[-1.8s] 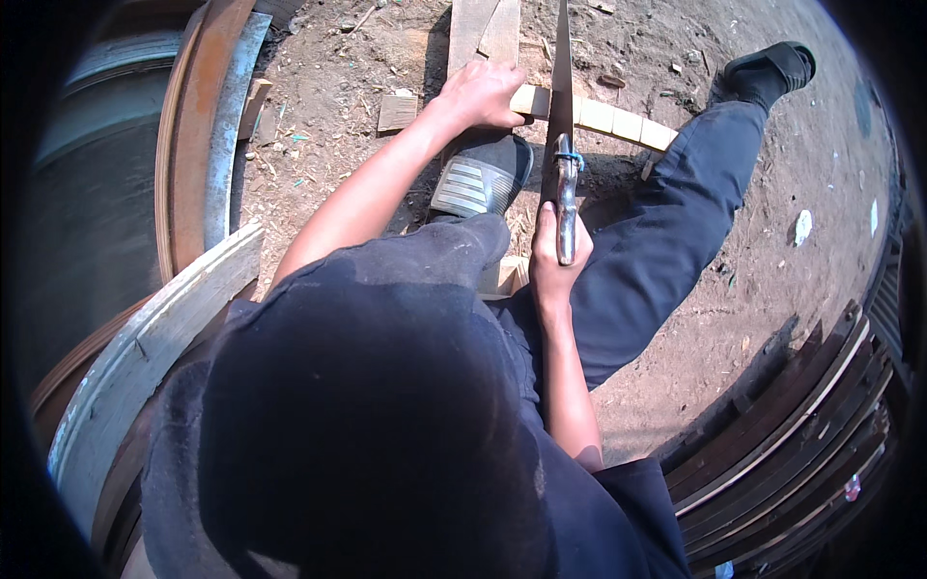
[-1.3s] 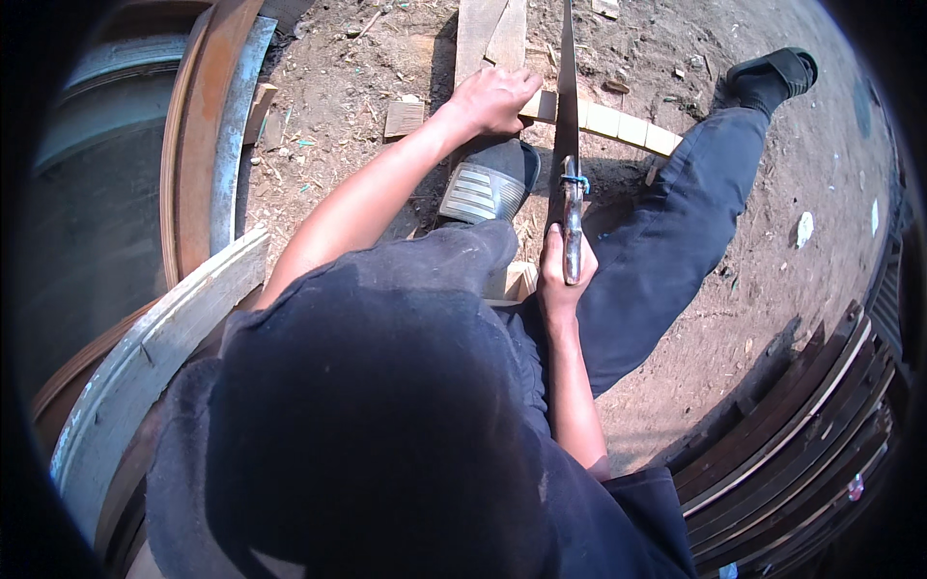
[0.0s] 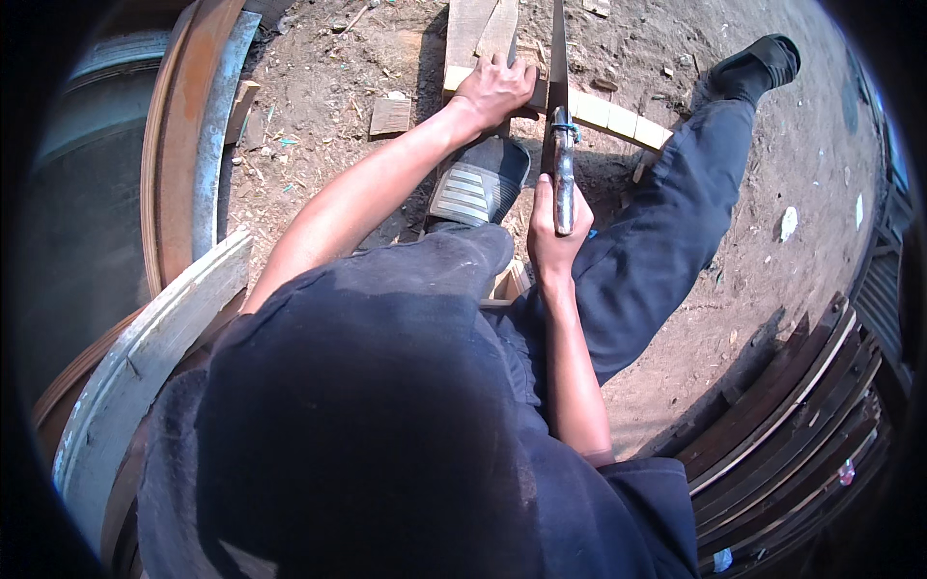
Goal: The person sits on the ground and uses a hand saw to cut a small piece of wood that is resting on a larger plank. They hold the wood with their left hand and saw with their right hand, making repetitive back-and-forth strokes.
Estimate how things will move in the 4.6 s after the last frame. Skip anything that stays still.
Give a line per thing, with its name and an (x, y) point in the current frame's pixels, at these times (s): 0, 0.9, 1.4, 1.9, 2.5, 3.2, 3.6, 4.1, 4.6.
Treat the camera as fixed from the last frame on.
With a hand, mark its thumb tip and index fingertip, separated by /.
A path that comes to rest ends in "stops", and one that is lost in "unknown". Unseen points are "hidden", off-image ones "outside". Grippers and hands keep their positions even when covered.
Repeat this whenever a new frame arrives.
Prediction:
hand saw: (559, 104) (543, 107) (568, 127) (557, 144) (560, 136) (569, 137) (563, 157) (561, 135) (564, 131)
curved pale wood strip with cut marks: (574, 104) (563, 104) (545, 91) (577, 122) (573, 122) (574, 122) (565, 119) stops
left hand: (501, 85)/(512, 72) (488, 91)/(492, 83) (505, 81)/(511, 68) (512, 122)/(510, 101) (515, 131)/(511, 101) (515, 138)/(506, 99) (507, 136)/(503, 100) (503, 134)/(501, 99) (498, 131)/(496, 97)
right hand: (544, 180)/(540, 195) (533, 187)/(532, 199) (578, 211)/(573, 231) (570, 230)/(569, 258) (572, 224)/(573, 249) (569, 228)/(564, 247) (553, 250)/(551, 271) (555, 227)/(552, 246) (556, 225)/(553, 241)

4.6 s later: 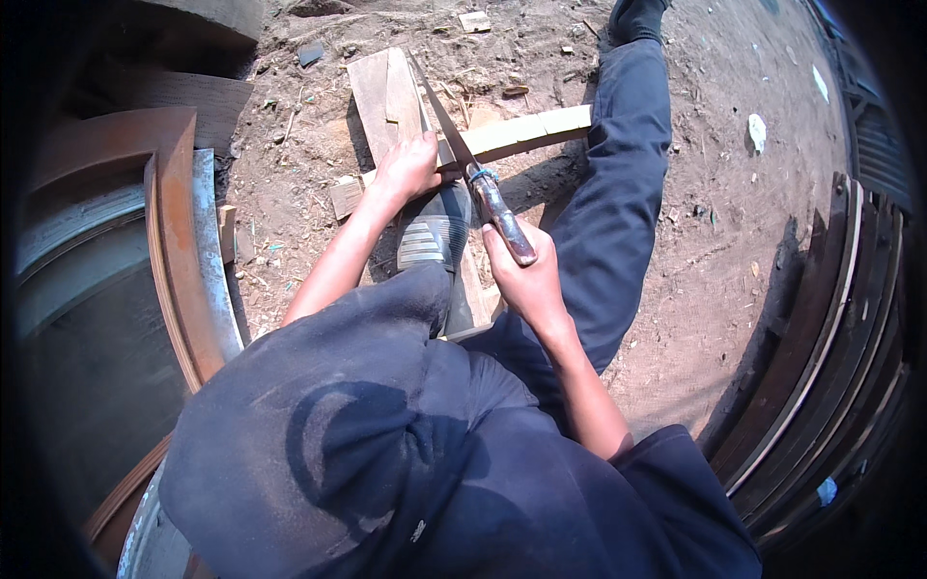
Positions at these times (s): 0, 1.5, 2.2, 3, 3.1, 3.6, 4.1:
hand saw: (465, 156) (479, 197) (479, 200) (474, 191) (471, 197) (456, 153) (452, 143)
left hand: (436, 176)/(422, 148) (431, 167)/(420, 151) (430, 168)/(421, 153) (422, 155)/(418, 144) (418, 158)/(413, 146) (429, 159)/(417, 145) (420, 156)/(415, 146)
right hand: (492, 239)/(498, 254) (506, 274)/(506, 280) (505, 283)/(508, 291) (498, 275)/(501, 284) (493, 277)/(496, 286) (478, 236)/(486, 252) (470, 222)/(477, 236)

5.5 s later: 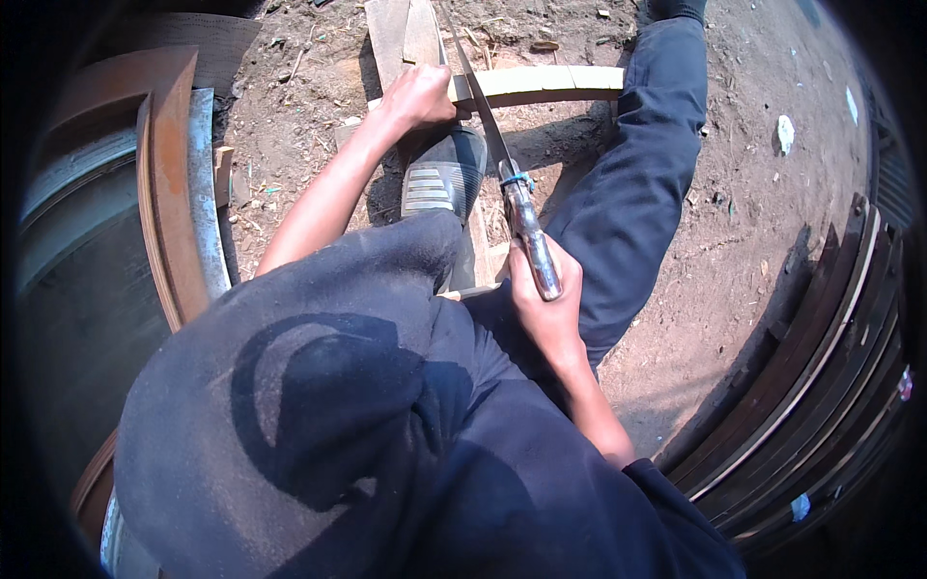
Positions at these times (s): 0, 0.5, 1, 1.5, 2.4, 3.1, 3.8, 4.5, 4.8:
hand saw: (498, 151) (498, 150) (480, 101) (484, 85) (480, 84) (483, 105) (496, 156) (471, 113) (472, 91)
right hand: (513, 234)/(511, 241) (509, 234)/(508, 241) (505, 185)/(507, 200) (495, 166)/(501, 187) (492, 167)/(497, 184) (501, 187)/(504, 204) (501, 242)/(504, 251) (476, 210)/(488, 226) (469, 192)/(480, 204)

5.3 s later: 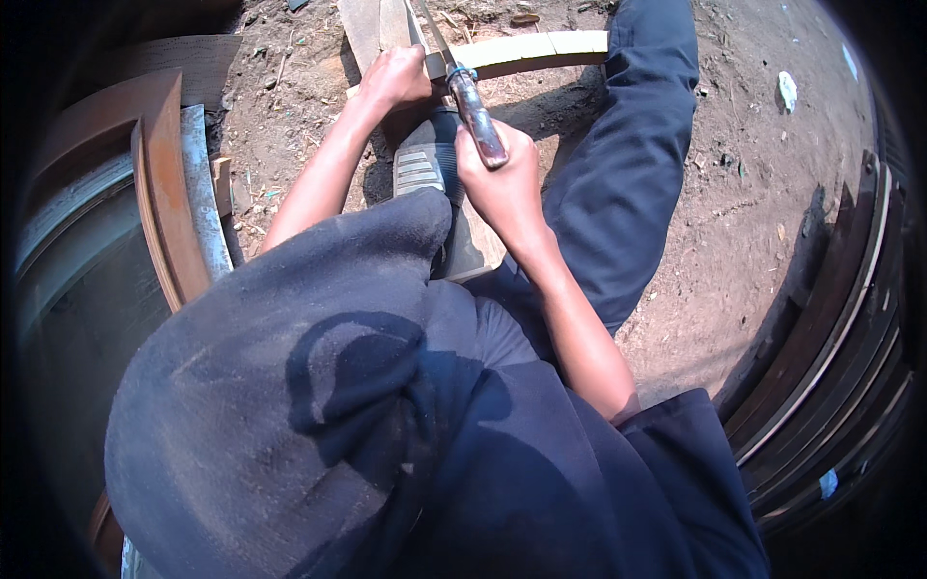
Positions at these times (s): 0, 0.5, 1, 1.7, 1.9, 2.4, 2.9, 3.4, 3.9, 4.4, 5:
hand saw: (450, 65) (468, 106) (481, 132) (471, 81) (465, 91) (450, 56) (472, 34) (604, 27) (568, 36) (484, 73) (462, 64)
curved pale wood strip with cut marks: (482, 56) (476, 59) (479, 57) (493, 56) (480, 56) (486, 56) (466, 73) (494, 73) (493, 73) (505, 66) (493, 66)
left hand: (428, 79)/(414, 66) (424, 82)/(415, 67) (420, 80)/(411, 68) (417, 78)/(412, 65) (423, 75)/(416, 65) (424, 78)/(417, 69) (440, 91)/(430, 68) (426, 98)/(428, 75) (423, 98)/(427, 81) (431, 99)/(425, 79) (425, 86)/(423, 74)
right hand: (471, 144)/(477, 163) (497, 191)/(500, 208) (501, 210)/(502, 226) (487, 165)/(492, 181) (490, 168)/(495, 185) (469, 140)/(478, 158) (508, 97)/(510, 120) (624, 112)/(617, 133) (592, 123)/(591, 149) (514, 161)/(517, 182) (496, 147)/(500, 166)

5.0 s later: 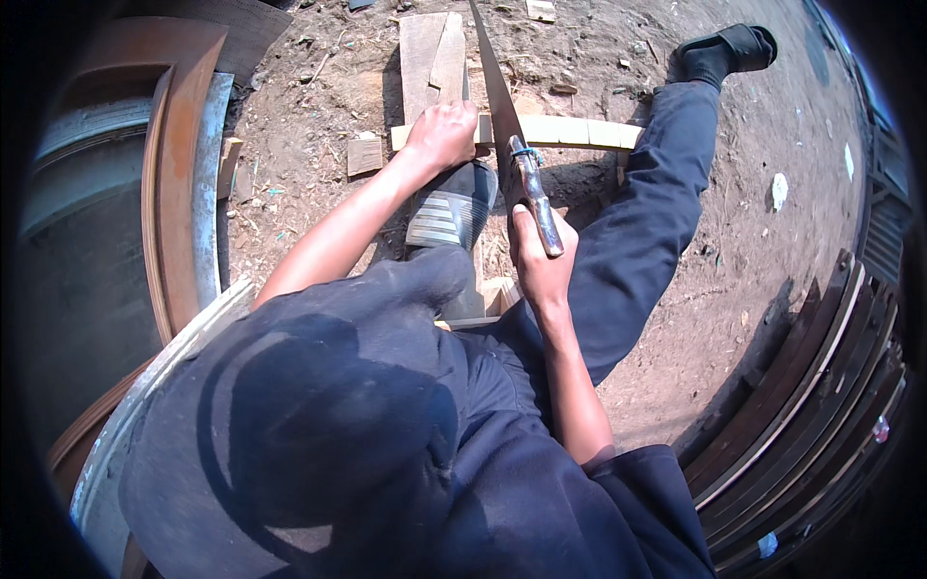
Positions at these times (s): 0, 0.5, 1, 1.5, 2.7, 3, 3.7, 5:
hand saw: (508, 127) (504, 136) (510, 170) (508, 170) (503, 144) (513, 184) (477, 122) (532, 114)
left hand: (457, 131)/(459, 119) (462, 133)/(461, 122) (459, 134)/(460, 123) (462, 124)/(460, 112) (468, 123)/(464, 115) (456, 122)/(454, 113) (419, 128)/(414, 98) outside
right hand: (518, 214)/(517, 232) (521, 227)/(522, 248) (525, 261)/(526, 282) (512, 257)/(512, 273) (514, 224)/(514, 248) (504, 264)/(506, 282) (488, 224)/(505, 222) (517, 193)/(526, 206)

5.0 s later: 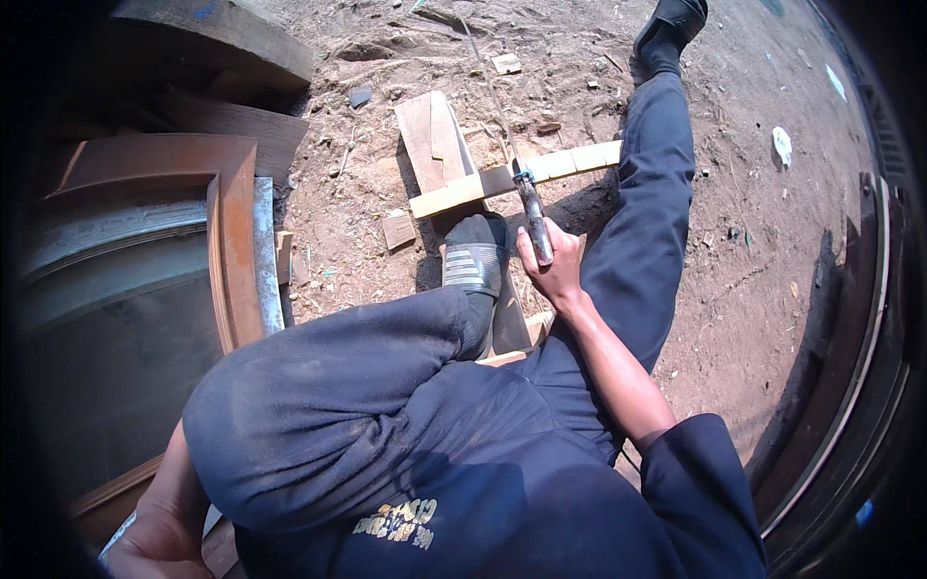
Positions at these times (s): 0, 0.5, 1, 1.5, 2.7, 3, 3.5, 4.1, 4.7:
hand saw: (516, 159) (527, 133) (556, 87) (523, 93) (511, 187) (506, 178) (500, 180) (509, 188) (503, 193)
curved pale wood strip with cut marks: (510, 177) (510, 177) (504, 177) (515, 184) (531, 178) (529, 171) (534, 168) (532, 172) (523, 171)
left hand: (324, 548)/(321, 521) (425, 182)/(399, 146) (475, 202)/(452, 178) (472, 189)/(452, 195) (480, 198)/(462, 178) (489, 196)/(468, 159) (478, 191)/(472, 173) (479, 194)/(475, 173) (473, 189)/(470, 171)
right hand: (523, 230)/(534, 239) (556, 187)/(559, 205) (590, 119)/(592, 137) (560, 131)/(566, 152) (538, 249)/(541, 265) (529, 238)/(535, 258) (530, 237)/(532, 257) (533, 250)/(535, 265) (524, 258)/(527, 269)

